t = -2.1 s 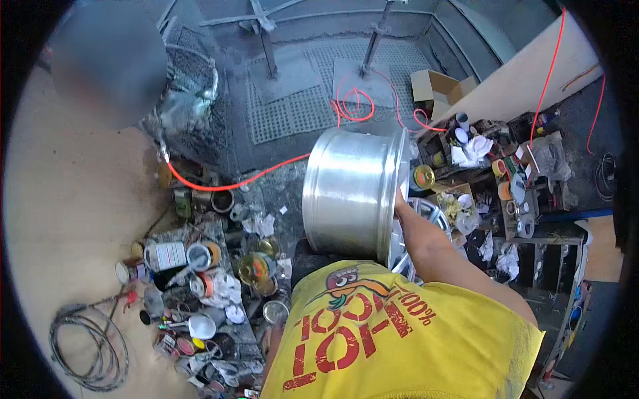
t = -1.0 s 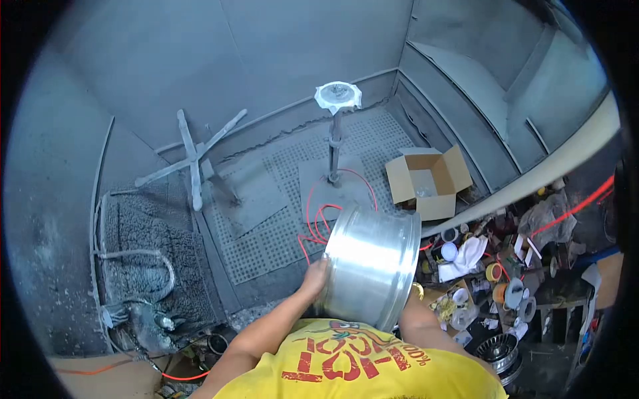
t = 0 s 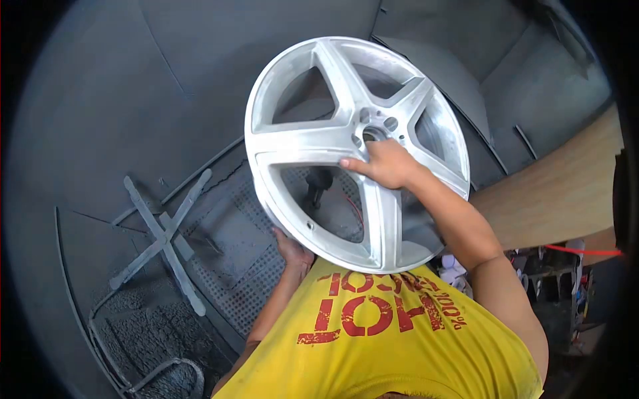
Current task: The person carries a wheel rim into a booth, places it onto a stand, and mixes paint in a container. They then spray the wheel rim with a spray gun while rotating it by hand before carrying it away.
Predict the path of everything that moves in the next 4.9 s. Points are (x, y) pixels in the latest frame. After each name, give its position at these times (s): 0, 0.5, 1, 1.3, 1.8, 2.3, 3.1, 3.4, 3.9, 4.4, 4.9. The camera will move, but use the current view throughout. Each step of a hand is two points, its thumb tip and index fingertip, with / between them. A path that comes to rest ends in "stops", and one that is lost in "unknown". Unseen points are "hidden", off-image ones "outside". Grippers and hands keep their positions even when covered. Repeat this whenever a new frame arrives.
silver five-spoke wheel rim: (359, 150) (333, 148) (336, 144) (330, 142) (335, 142) (336, 147) (359, 320) outside stops
left hand: (275, 227)/(291, 215) (290, 219)/(303, 215) (306, 225)/(320, 222) (312, 231)/(329, 229) (298, 226)/(312, 227) (337, 327)/(335, 322) (360, 395)/(353, 393) outside outside outside outside
right hand: (344, 164)/(373, 159) (330, 187)/(341, 150) (421, 161)/(420, 173) (419, 134)/(412, 141) (423, 154)/(414, 163) (415, 247)/(420, 252) (384, 276)/(381, 257) outside outside outside outside

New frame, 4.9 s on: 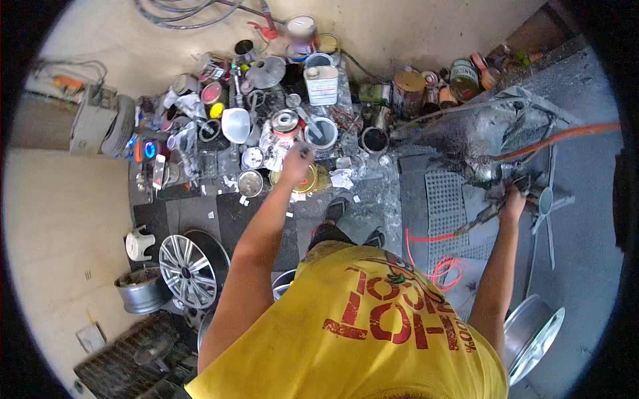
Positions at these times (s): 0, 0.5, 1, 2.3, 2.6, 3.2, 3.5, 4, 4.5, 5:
spray gun with metal cup: (521, 193) (434, 253) (422, 235) (412, 228) (415, 214) (425, 217) (426, 218) (410, 203) (400, 223) (406, 234)
round paint container with white rim: (321, 134) (321, 134) (321, 134) (325, 134) (362, 147) (424, 189) (430, 189) (411, 174) (352, 171) (318, 133)
paint stirring stick: (310, 122) (316, 121) (321, 120) (318, 130) (352, 137) (466, 204) (474, 213) (465, 182) (343, 164) (303, 128)
left hand: (314, 154)/(308, 148) (319, 119)/(313, 118) (322, 123)/(321, 119) (334, 152)/(317, 120) (363, 172)/(364, 129) (424, 224)/(469, 212) (438, 218)/(473, 217) (418, 207)/(463, 191) (358, 190)/(350, 155) (325, 147)/(310, 126)
right hand: (512, 182)/(512, 177) (415, 260)/(419, 251) (402, 250)/(407, 237) (399, 245)/(404, 222) (403, 232)/(407, 216) (415, 242)/(418, 225) (413, 242)/(418, 226) (396, 231)/(401, 213) (385, 243)/(390, 224) (387, 246)/(396, 237)

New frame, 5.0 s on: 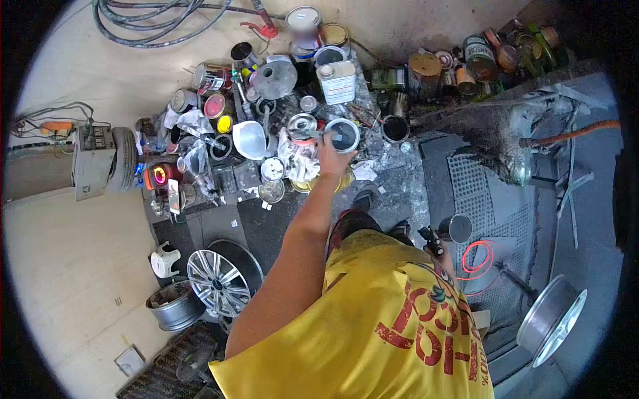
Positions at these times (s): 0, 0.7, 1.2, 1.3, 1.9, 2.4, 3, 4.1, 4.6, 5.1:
spray gun with metal cup: (442, 235) (437, 230) (433, 222) (434, 221) (440, 216) (446, 217) (437, 227) (459, 232) (459, 237) (492, 278)
small metal can with red label: (303, 128) (300, 128) (307, 173) (325, 180) (453, 212) (462, 212) (355, 195) (312, 130) hidden hidden
left hand: (352, 153)/(334, 132) (315, 130)/(281, 122) (323, 186)/(288, 169) (339, 197)/(310, 173) (455, 230)/(487, 215) (462, 225)/(494, 214) (375, 206)/(346, 189) (321, 175)/(302, 165) (448, 227)/(442, 231) (486, 272)/(479, 276)
right hand: (424, 250)/(432, 238) (423, 248)/(429, 232) (422, 243)/(427, 222) (423, 242)/(426, 220) (437, 243)/(437, 224) (437, 243)/(440, 224) (423, 248)/(425, 228) (442, 241)/(445, 237) (451, 252)/(455, 244) (482, 289)/(485, 281)

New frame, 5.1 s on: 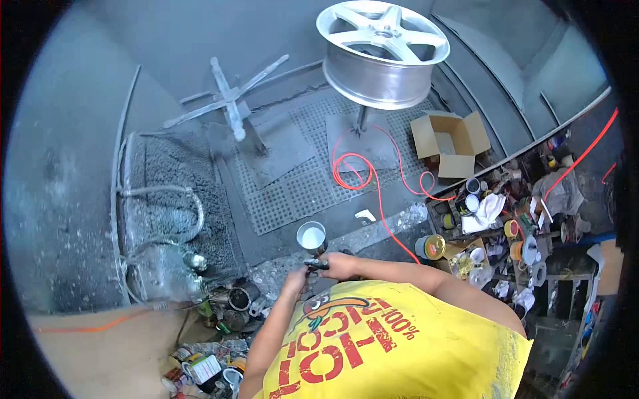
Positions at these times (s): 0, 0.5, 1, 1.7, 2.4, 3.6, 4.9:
silver five-spoke wheel rim: (381, 52) (381, 52) (381, 52) (381, 52) (383, 48) (387, 46) (399, 54)
spray gun with metal cup: (313, 252) (371, 202) (416, 86) (402, 9) (441, 1) (444, 43) (431, 33)
left hand: (306, 267)/(313, 272) (356, 209)/(358, 218) (351, 194)/(352, 197) (317, 112)/(318, 120) (357, 34)/(344, 27) (401, 62)/(414, 55) (380, 42)/(368, 33)
right hand: (321, 277)/(317, 265) (366, 224)/(363, 209) (405, 102)/(400, 97) (395, 18)/(395, 19) (432, 7)/(432, 6) (444, 53)/(438, 51) (428, 39)/(420, 36)

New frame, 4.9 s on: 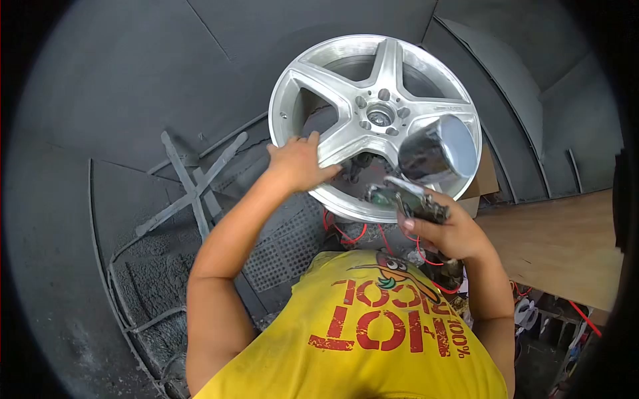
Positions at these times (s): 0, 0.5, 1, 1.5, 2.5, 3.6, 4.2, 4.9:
spray gun with metal cup: (419, 188) (458, 135) (433, 171) (445, 152) (430, 182) (432, 137) (475, 143) (473, 255)
left hand: (332, 170)/(313, 140) (343, 198)/(352, 169) (364, 174)/(380, 139) (345, 126)/(350, 90) (308, 155)/(316, 136) (344, 167)/(343, 129) (352, 183)/(360, 173) (453, 252)/(449, 249)
right hand: (406, 225)/(396, 188) (445, 161)/(447, 141) (414, 209)/(408, 173) (427, 177)/(423, 157) (417, 215)/(409, 178) (416, 161)/(416, 133) (446, 169)/(450, 143) (458, 268)/(460, 259)

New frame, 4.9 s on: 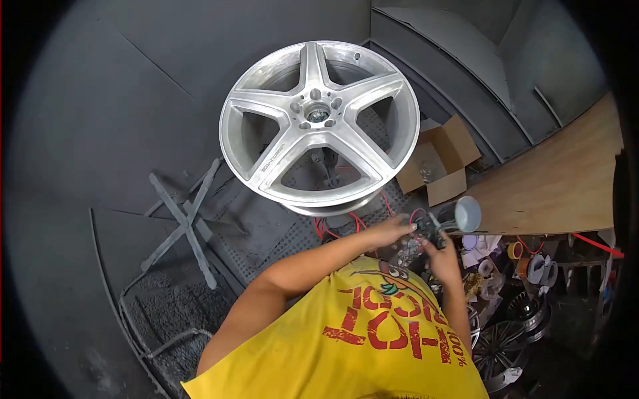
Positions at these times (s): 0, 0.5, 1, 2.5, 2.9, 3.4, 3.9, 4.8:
spray gun with metal cup: (439, 224) (422, 252) (420, 247) (483, 157) (518, 158) (496, 159) (485, 174) (480, 169)
left hand: (414, 225)/(413, 225) (406, 253)/(407, 263) (402, 250)/(404, 257) (311, 217)/(319, 219) (304, 214)/(312, 215) (277, 201)/(282, 202) (293, 218)/(305, 219) (289, 206)/(297, 210)
right hand: (423, 241)/(427, 232) (412, 271)/(414, 262) (413, 268)/(413, 254) (461, 186)/(467, 190) (500, 173)/(500, 176) (476, 191)/(480, 190) (457, 194)/(463, 199) (451, 194)/(457, 192)

